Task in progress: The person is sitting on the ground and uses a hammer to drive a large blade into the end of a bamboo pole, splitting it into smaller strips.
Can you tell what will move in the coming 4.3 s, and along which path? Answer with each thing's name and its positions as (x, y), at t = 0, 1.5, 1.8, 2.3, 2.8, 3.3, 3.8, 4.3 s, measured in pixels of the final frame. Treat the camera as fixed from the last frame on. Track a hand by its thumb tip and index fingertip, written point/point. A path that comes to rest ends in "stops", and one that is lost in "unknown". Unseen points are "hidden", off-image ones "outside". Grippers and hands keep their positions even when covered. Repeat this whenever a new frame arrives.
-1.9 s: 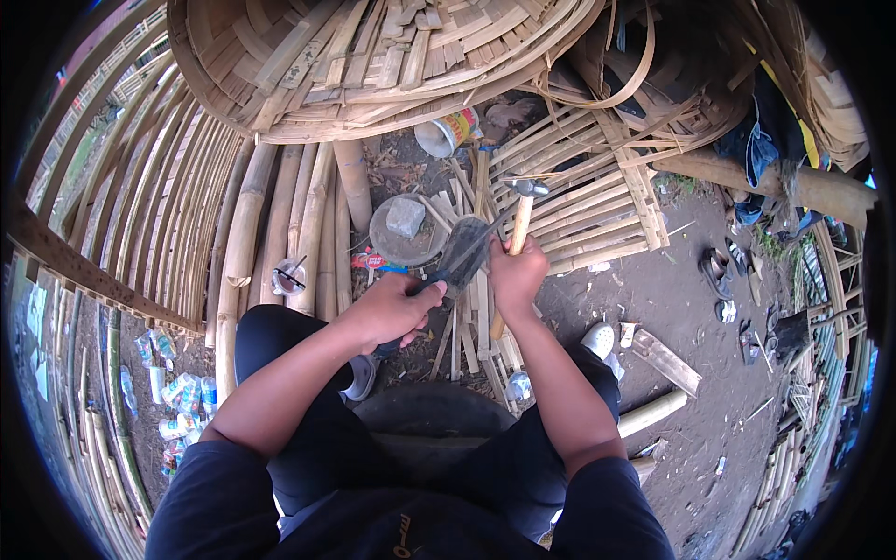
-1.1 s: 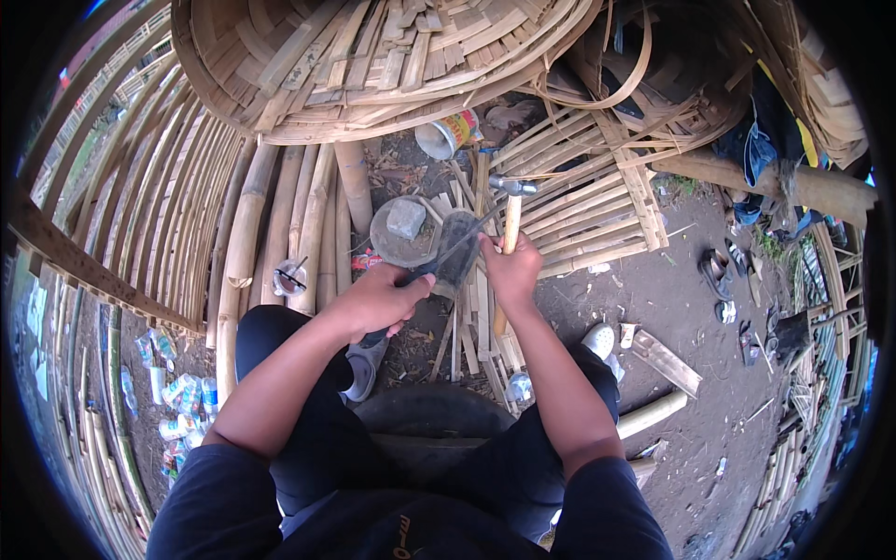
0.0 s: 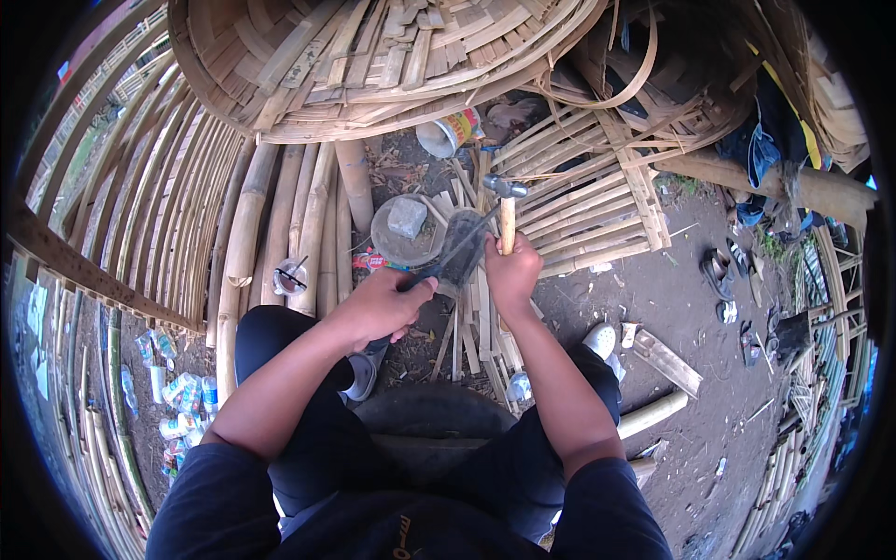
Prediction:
ball-peen hammer with wooden handle: (507, 232) (517, 232) (534, 233) (527, 235) (706, 194) (695, 175) (557, 255) (542, 267)
machete with dark handle: (451, 252) (438, 227) (444, 225) (451, 236) (443, 222) (458, 228) (445, 218) (446, 248)
wide dark bamboo piece: (461, 249) (447, 246) (447, 248) (452, 256) (433, 251) (439, 259) (430, 251) (443, 258)
left hand: (437, 284)/(428, 304) (416, 267)/(392, 270) (413, 268)/(385, 271) (392, 278)/(388, 264) (380, 276)/(377, 262) (386, 286)/(382, 271) (374, 276)/(371, 260) (380, 288)/(380, 276)
right hand: (491, 237)/(502, 250) (501, 238)/(513, 256) (531, 239)/(541, 252) (528, 247)/(542, 263) (670, 206)/(643, 229) (674, 190)/(658, 225) (555, 268)/(561, 286) (536, 273)/(542, 285)

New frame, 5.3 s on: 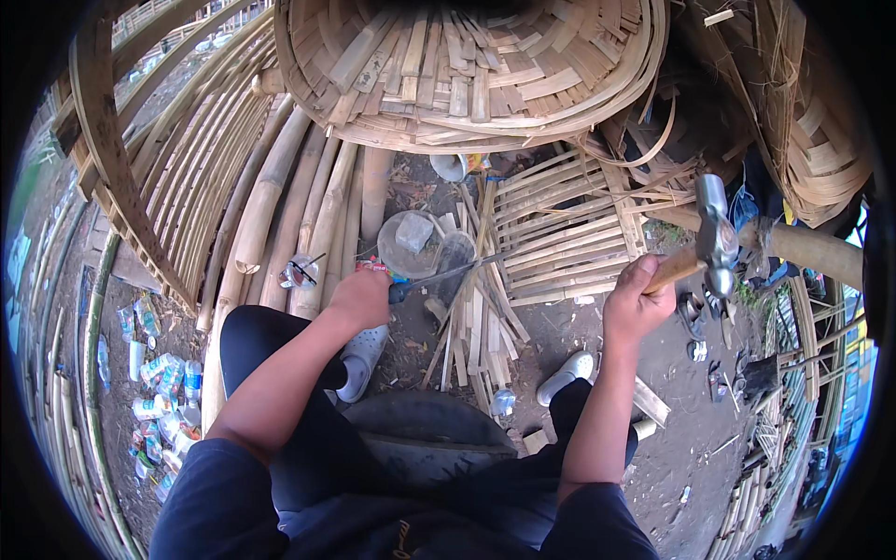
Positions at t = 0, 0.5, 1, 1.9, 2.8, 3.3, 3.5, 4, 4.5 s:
ball-peen hammer with wooden handle: (678, 266) (588, 257) (505, 340) (627, 266) (590, 331) (605, 273) (623, 324) (565, 274) (484, 363)
machete with dark handle: (440, 276) (428, 279) (433, 291) (441, 294) (437, 288) (427, 298) (432, 295) (418, 306) (423, 310)
wide dark bamboo piece: (452, 267) (439, 264) (446, 268) (459, 272) (454, 265) (445, 268) (449, 267) (437, 278) (446, 276)
left hand: (376, 303)/(382, 289) (364, 305)/(368, 293) (370, 309)/(372, 301) (386, 313)/(388, 305) (382, 315)/(381, 307) (373, 319)/(377, 312) (376, 316)/(379, 311) (366, 325)/(366, 322) (373, 325)/(376, 320)
right hand: (631, 258)/(623, 268) (580, 282)/(567, 299) (509, 347)/(507, 365) (599, 286)/(586, 300) (572, 328)/(555, 314) (592, 293)/(573, 305) (602, 330)/(580, 311) (558, 293)/(546, 310) (485, 364)/(480, 379)

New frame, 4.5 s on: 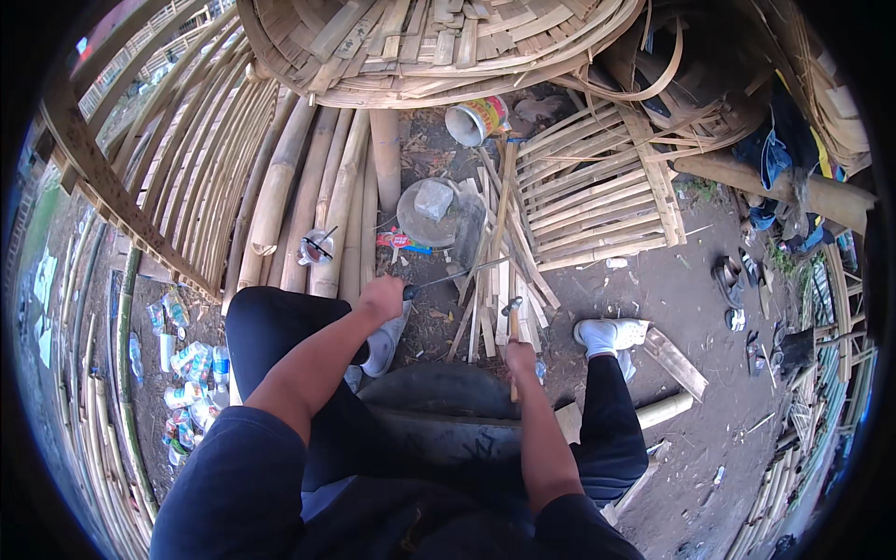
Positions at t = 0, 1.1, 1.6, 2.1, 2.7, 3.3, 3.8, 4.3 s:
ball-peen hammer with wooden handle: (514, 333) (636, 257) (591, 238) (480, 346) (502, 288) (547, 283) (585, 236) (528, 290)
machete with dark handle: (445, 279) (445, 285) (448, 289) (451, 284) (448, 287) (449, 286) (445, 295) (452, 299)
wide dark bamboo piece: (468, 242) (461, 240) (471, 248) (476, 229) (461, 233) (456, 233) (451, 234) (466, 246)
left hand: (394, 297)/(398, 292) (391, 304)/(394, 300) (402, 310)/(395, 300) (411, 306)/(406, 299) (409, 309)/(401, 308) (411, 314)/(403, 309) (410, 318)/(403, 312) (418, 322)/(409, 315)
right hand: (514, 334)/(510, 350) (617, 269)/(592, 273) (585, 250)/(575, 272) (489, 352)/(498, 359) (507, 301)/(507, 311) (532, 285)/(527, 297) (576, 251)/(564, 266) (530, 300)/(531, 314)

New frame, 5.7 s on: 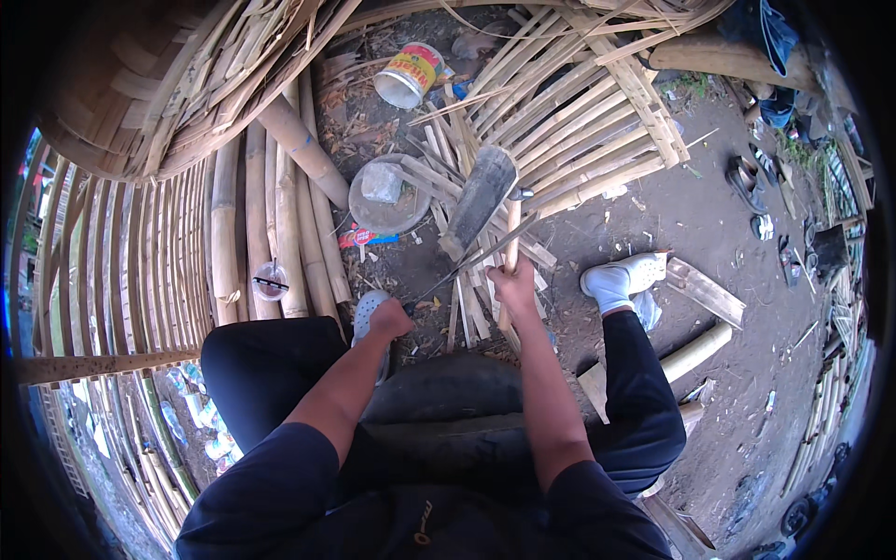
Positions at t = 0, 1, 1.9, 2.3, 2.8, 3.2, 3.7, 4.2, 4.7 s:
ball-peen hammer with wooden handle: (512, 244) (593, 222) (406, 159) (506, 158) (515, 217) (510, 176) (511, 171) (503, 177) (472, 194)
machete with dark handle: (440, 283) (429, 270) (339, 257) (332, 278) (376, 284) (381, 284) (389, 267) (394, 268) (373, 192)
wide dark bamboo piece: (476, 204) (486, 204) (480, 213) (480, 213) (480, 213) (480, 213) (470, 220) (465, 232) (440, 226)
narrow dark bamboo strip: (498, 244) (574, 240) hidden hidden hidden hidden hidden hidden hidden
left hand: (407, 321)/(396, 312) (398, 307)/(386, 313) (307, 315)/(279, 320) (301, 322)/(277, 321) (324, 330)/(297, 311) (337, 322)/(307, 301) (340, 311)/(313, 287) (342, 308)/(315, 289) (336, 252)/(303, 243)
right hand: (492, 260)/(492, 263) (570, 236)/(564, 246) (433, 148)/(414, 142) (525, 159)/(528, 155) (517, 231)/(521, 231) (508, 195)/(505, 193) (502, 189)/(504, 189) (498, 194)/(504, 190) (456, 216)/(466, 221)

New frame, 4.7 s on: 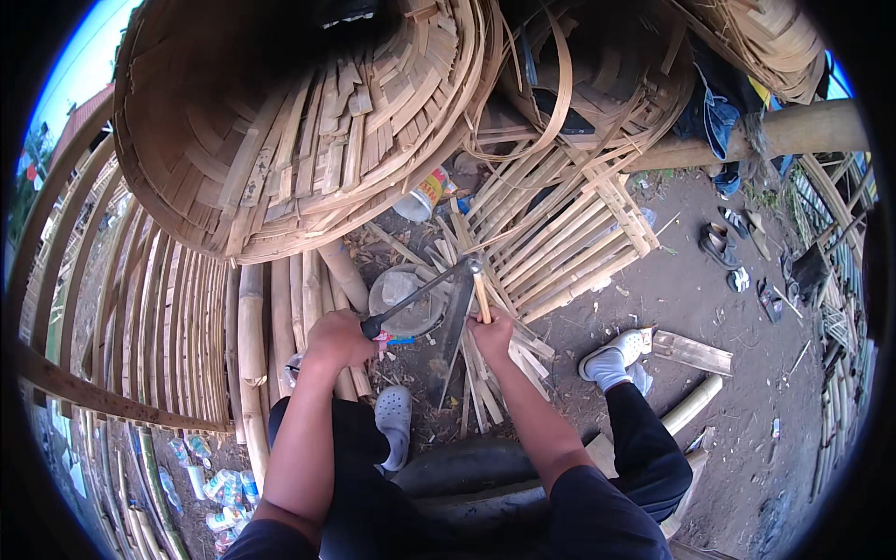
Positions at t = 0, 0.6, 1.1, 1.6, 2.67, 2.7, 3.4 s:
ball-peen hammer with wooden handle: (483, 300) (506, 361) (576, 372) (571, 353) (570, 362) (570, 362) (551, 328)
machete with dark handle: (412, 300) (401, 313) (442, 314) (474, 327) (474, 325) (471, 324) (454, 304)
wide dark bamboo piece: (454, 329) (503, 378) (511, 381) (497, 381) (490, 387) (492, 386) (487, 369)
left hand: (381, 347)/(350, 338) (368, 366)/(342, 370) (400, 367)/(373, 366) (419, 370)/(396, 365) (436, 366)/(406, 343) (438, 365)/(407, 341) (440, 347)/(408, 329)
right hand: (470, 319)/(478, 323) (500, 378)/(509, 380) (556, 374)/(557, 377) (558, 355)/(558, 358) (550, 357)/(556, 360) (551, 356)/(557, 359) (523, 341)/(534, 342)

